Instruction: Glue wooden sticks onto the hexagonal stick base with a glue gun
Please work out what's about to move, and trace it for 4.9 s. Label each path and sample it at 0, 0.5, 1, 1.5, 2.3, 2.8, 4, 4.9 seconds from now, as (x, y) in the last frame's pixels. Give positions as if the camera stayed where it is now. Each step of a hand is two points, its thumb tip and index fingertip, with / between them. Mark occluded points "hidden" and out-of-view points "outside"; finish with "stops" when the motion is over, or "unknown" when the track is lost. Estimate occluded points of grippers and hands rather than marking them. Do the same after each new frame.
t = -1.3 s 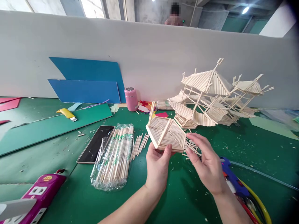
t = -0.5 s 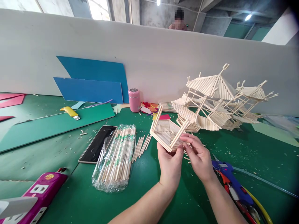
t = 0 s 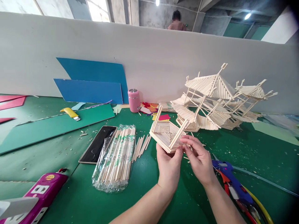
hexagonal wooden stick base with posts: (168, 134) (176, 170) (168, 188) (165, 189) stops
left hand: (182, 145)/(170, 137) (160, 164)/(163, 159) (158, 167)/(159, 162) (152, 172)/(153, 172) (159, 159)/(162, 163) (159, 159)/(162, 162) (159, 159)/(160, 165) (159, 158)/(160, 164)
right hand: (185, 146)/(180, 141) (194, 151)/(191, 141) (184, 171)/(180, 164) (183, 175)/(180, 171) (176, 163)/(174, 164) (177, 162)/(173, 164) (161, 161)/(160, 150) (222, 169)/(223, 162)

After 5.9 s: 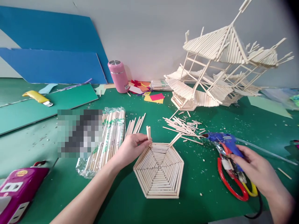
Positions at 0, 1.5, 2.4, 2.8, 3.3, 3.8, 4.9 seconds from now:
blue hot glue gun: (227, 142) (175, 153) (176, 152) (177, 151) (177, 152) (177, 152) (206, 158)
left hand: (150, 142)/(152, 147) (151, 141)/(152, 147) (150, 141)/(153, 146) (150, 141)/(153, 145) (150, 141)/(153, 146) (150, 142)/(153, 145) (151, 160)/(153, 157)
right hand: (232, 152)/(231, 148) (179, 169)/(179, 154) (180, 168)/(180, 151) (182, 167)/(182, 151) (181, 169)/(181, 152) (181, 169)/(181, 152) (207, 173)/(200, 175)

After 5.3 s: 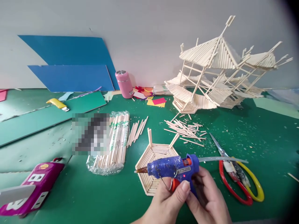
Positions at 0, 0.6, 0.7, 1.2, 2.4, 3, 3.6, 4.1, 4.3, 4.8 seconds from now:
blue hot glue gun: (175, 169) (172, 173) (171, 172) (170, 169) (212, 158) (179, 154) (174, 153) stops
left hand: (188, 183)/(193, 172) (184, 190)/(194, 195) (183, 188)/(193, 193) (182, 185)/(190, 188) (185, 192)/(188, 200) (151, 141)/(152, 138) (152, 139)/(153, 144) stops
right hand: (184, 189)/(185, 168) (214, 167)/(210, 164) (212, 167)/(209, 164) (208, 160)/(202, 162) (214, 166)/(202, 169) (181, 162)/(183, 175) (177, 162)/(175, 165) (177, 161)/(174, 161) stops

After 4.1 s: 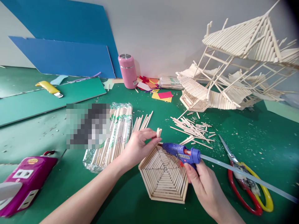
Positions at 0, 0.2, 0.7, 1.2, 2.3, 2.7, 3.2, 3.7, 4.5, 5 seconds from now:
blue hot glue gun: (184, 154) (185, 154) (186, 156) (196, 163) (213, 168) (210, 169) (214, 168) (186, 161) (177, 167) (180, 167)
right hand: (188, 165)/(183, 164) (188, 165)/(183, 164) (189, 166)/(184, 165) (198, 172)/(193, 174) (212, 180)/(207, 175) (209, 184)/(206, 177) (212, 182)/(208, 177) (186, 173)/(183, 167) (177, 176)/(176, 163) (181, 178)/(181, 164)

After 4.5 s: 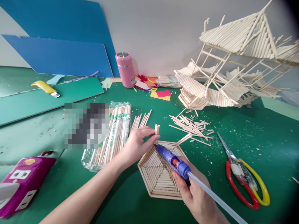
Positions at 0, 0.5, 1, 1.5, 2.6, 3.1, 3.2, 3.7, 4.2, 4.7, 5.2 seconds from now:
hexagonal wooden stick base with posts: (164, 169) (164, 169) (164, 169) (164, 169) (164, 169) (164, 169) (164, 169) (164, 169) (169, 173) (190, 159) (196, 147)
blue hot glue gun: (176, 163) (178, 163) (180, 159) (182, 157) (213, 167) (255, 150) (253, 149) (249, 153) stops
left hand: (159, 136)/(159, 141) (159, 136)/(159, 141) (159, 135)/(158, 143) (159, 135)/(159, 142) (158, 136)/(159, 140) (155, 140)/(157, 139) (155, 141)/(157, 141) (156, 143)/(156, 139) (151, 156)/(149, 161) (169, 165)/(169, 162) (199, 161)/(197, 163)
right hand: (176, 174)/(175, 160) (179, 175)/(180, 161) (182, 171)/(179, 166) (183, 169)/(181, 166) (210, 179)/(206, 175) (252, 161)/(251, 162) (252, 159)/(250, 158) (236, 152)/(234, 143) (184, 152)/(185, 157) (193, 131)/(191, 134) (179, 119)/(177, 123)

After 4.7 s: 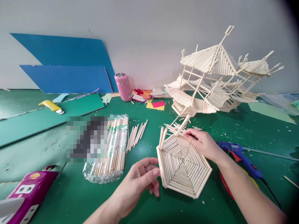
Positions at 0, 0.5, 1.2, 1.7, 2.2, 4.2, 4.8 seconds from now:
hexagonal wooden stick base with posts: (183, 164) (185, 151) (173, 168) (172, 165) stops
left hand: (161, 169)/(163, 167) (185, 162)/(186, 165) (178, 203)/(180, 213) (153, 196)/(154, 181) (159, 197)/(168, 186) (160, 199)/(167, 182) (155, 196)/(164, 181)
right hand: (184, 137)/(183, 140) (171, 127)/(170, 130) (157, 146)/(157, 148) (167, 142)/(163, 141) (205, 151)/(201, 147) unknown

